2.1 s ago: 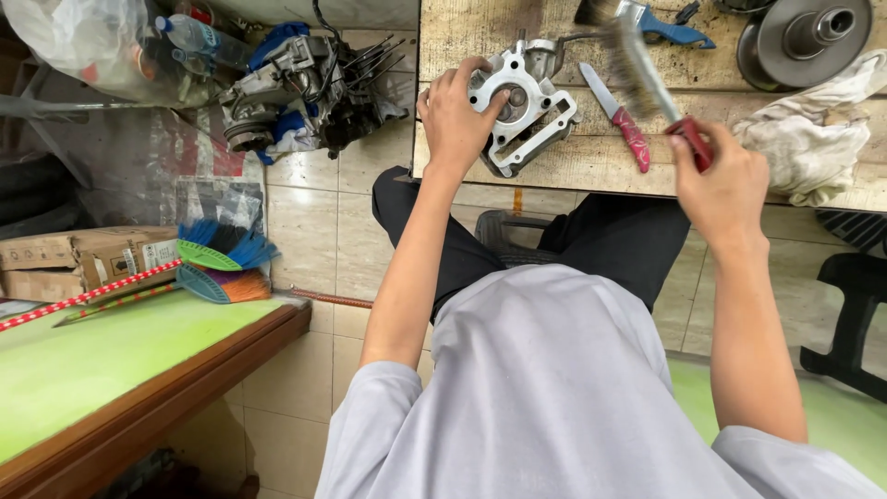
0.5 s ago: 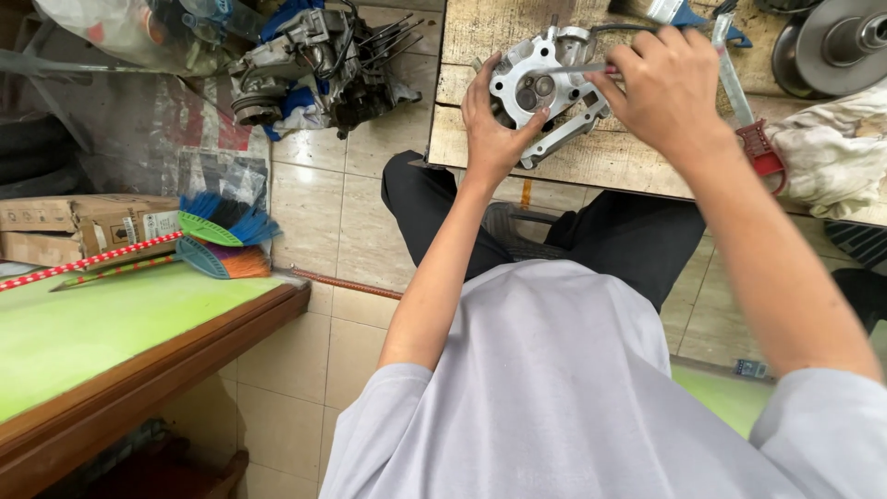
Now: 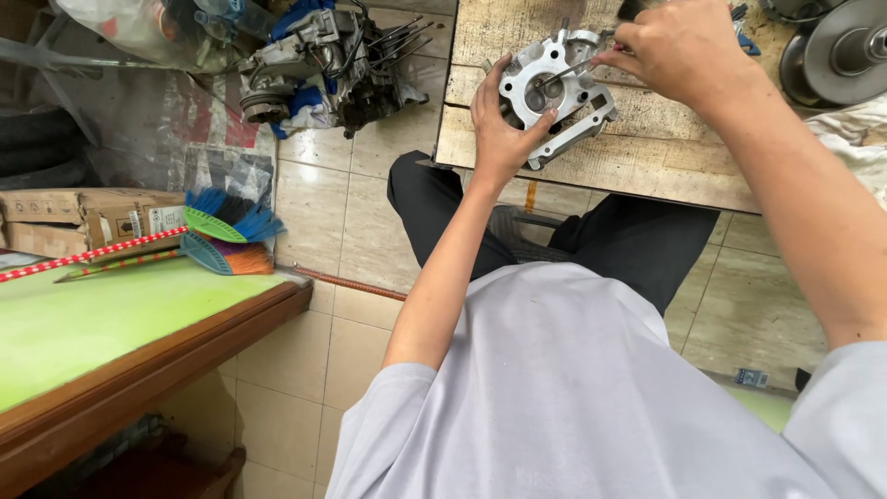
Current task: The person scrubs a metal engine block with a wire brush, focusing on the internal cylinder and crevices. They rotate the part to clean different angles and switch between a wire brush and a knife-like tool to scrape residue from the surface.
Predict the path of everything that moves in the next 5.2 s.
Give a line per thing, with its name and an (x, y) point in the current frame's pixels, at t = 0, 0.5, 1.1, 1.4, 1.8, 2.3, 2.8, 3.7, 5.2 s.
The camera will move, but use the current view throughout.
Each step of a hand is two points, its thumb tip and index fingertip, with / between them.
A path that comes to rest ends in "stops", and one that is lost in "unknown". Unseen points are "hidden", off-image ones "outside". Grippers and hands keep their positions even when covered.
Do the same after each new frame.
knife with pink handle: (596, 60) (590, 66) (588, 73) (589, 72) (590, 72) (591, 73) (587, 76) (606, 82) (588, 101)
right hand: (598, 75)/(630, 54) (592, 74)/(625, 63) (592, 80)/(621, 67) (593, 83)/(620, 67) (595, 82)/(629, 73) (594, 82)/(630, 69) (591, 91)/(626, 79) (610, 93)/(647, 82) (590, 106)/(637, 100)

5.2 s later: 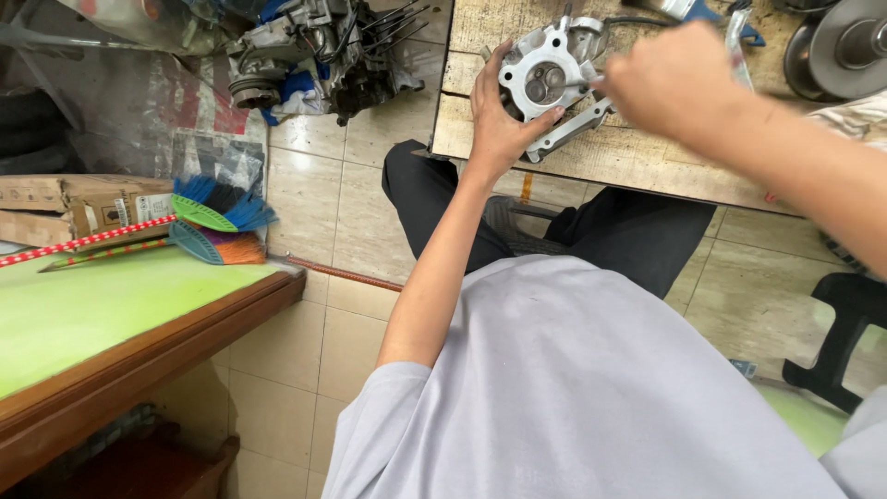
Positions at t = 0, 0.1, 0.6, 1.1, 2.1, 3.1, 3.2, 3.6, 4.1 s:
knife with pink handle: (593, 83) (589, 91) (594, 96) (597, 102) (594, 105) (595, 90) (587, 110) (585, 116) (691, 75)
right hand: (595, 88)/(645, 82) (593, 101)/(645, 105) (612, 116)/(629, 120) (622, 132)/(632, 129) (621, 138)/(627, 131) (624, 121)/(633, 116) (622, 122)/(630, 118) (622, 124)/(629, 116) (686, 101)/(710, 95)

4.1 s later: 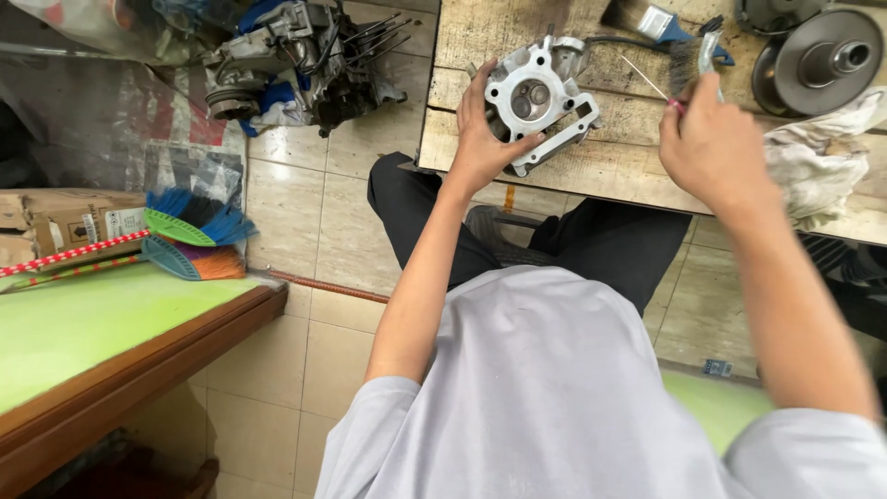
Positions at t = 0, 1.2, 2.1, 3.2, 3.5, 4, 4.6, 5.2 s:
wire brush with red handle: (708, 67) (709, 103) (548, 110) (564, 119) (548, 125) (557, 130) (548, 130) (549, 122)
knife with pink handle: (665, 96) (661, 129) stops
left hand: (547, 143)/(494, 63) (541, 161)/(495, 81) (538, 153)/(482, 103) (544, 161)/(492, 121) stops
right hand: (662, 119)/(683, 114) (718, 161)/(739, 131) (579, 155)/(575, 116) (591, 173)/(588, 146) (580, 184)/(572, 154) (583, 185)/(578, 152) (578, 187)/(569, 156) (583, 190)/(577, 158)

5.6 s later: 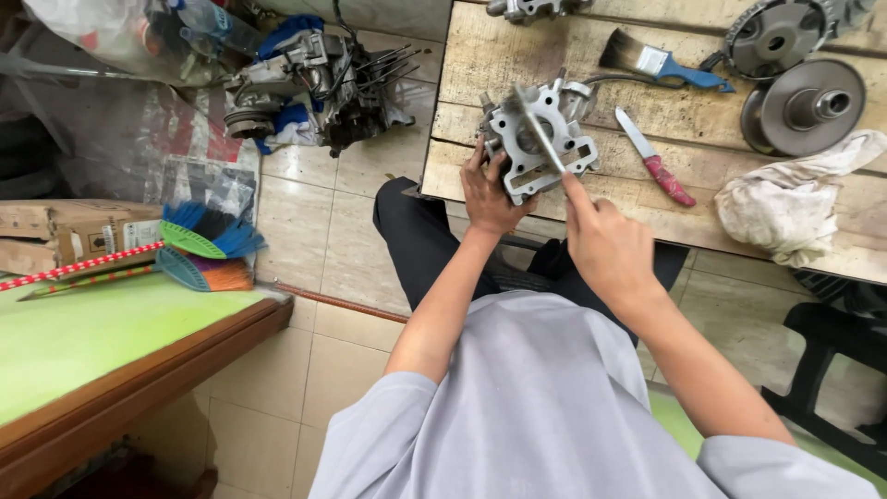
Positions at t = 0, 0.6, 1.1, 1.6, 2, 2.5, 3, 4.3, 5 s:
wire brush with red handle: (550, 152) (595, 188) (572, 158) (564, 147) (558, 142) (577, 169) (605, 184) (589, 171) (569, 161)
right hand: (576, 215)/(576, 188) (614, 229)/(607, 195) (599, 215)/(591, 175) (593, 208)/(587, 173) (583, 198)/(577, 162) (603, 225)/(594, 183) (629, 222)/(617, 188) (621, 221)/(620, 186) (595, 214)/(609, 192)

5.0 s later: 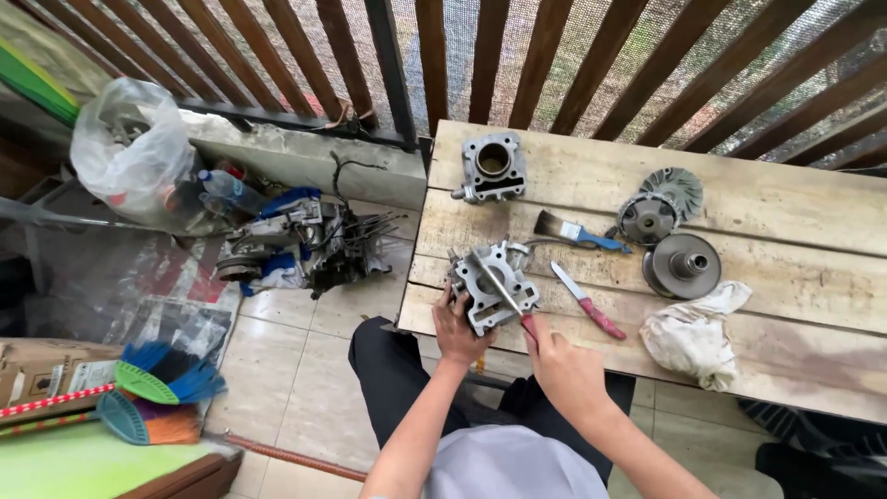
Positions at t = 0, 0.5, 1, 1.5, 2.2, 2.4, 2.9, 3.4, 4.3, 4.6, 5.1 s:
wire brush with red handle: (511, 301) (521, 303) (540, 324) (526, 311) (535, 316) (545, 330) (520, 304) (507, 296) (526, 297) (510, 292) (535, 310)
right hand: (534, 341)/(543, 324) (540, 342)/(547, 323) (562, 357)/(556, 325) (549, 352)/(540, 318) (566, 356)/(560, 327) (573, 366)/(560, 333) (544, 344)/(533, 313) (535, 344)/(524, 310) (549, 340)/(538, 303) (547, 349)/(530, 307) (557, 345)/(548, 312)

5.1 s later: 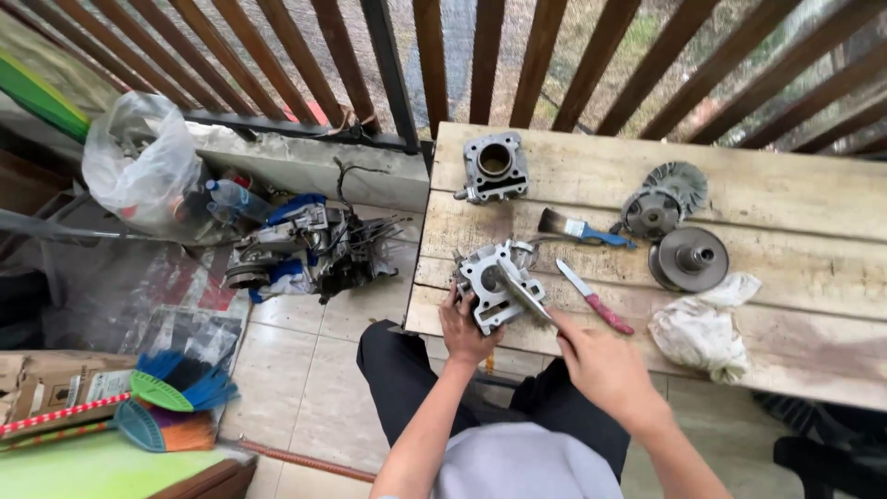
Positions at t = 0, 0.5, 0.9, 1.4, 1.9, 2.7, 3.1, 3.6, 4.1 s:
silver metal cylinder head: (498, 284) (500, 286) (497, 286) (497, 285) (499, 286) (497, 278) (507, 279) (535, 278) (530, 277)
wire brush with red handle: (536, 306) (532, 312) (542, 316) (523, 302) (522, 300) (524, 296) (545, 306) (560, 299) (565, 307)
left hand: (504, 321)/(470, 291) (505, 323)/(470, 292) (505, 322)/(471, 291) (504, 319)/(470, 289) (504, 320)/(470, 290) (506, 312)/(469, 282) (518, 317)/(470, 273) (530, 313)/(502, 267) (528, 311)/(499, 268)
right hand: (559, 341)/(549, 308) (549, 343)/(544, 317) (556, 340)/(557, 320) (546, 339)/(549, 324) (545, 337)/(544, 317) (543, 326)/(545, 312) (556, 336)/(561, 322) (584, 346)/(576, 305) (582, 340)/(578, 315)

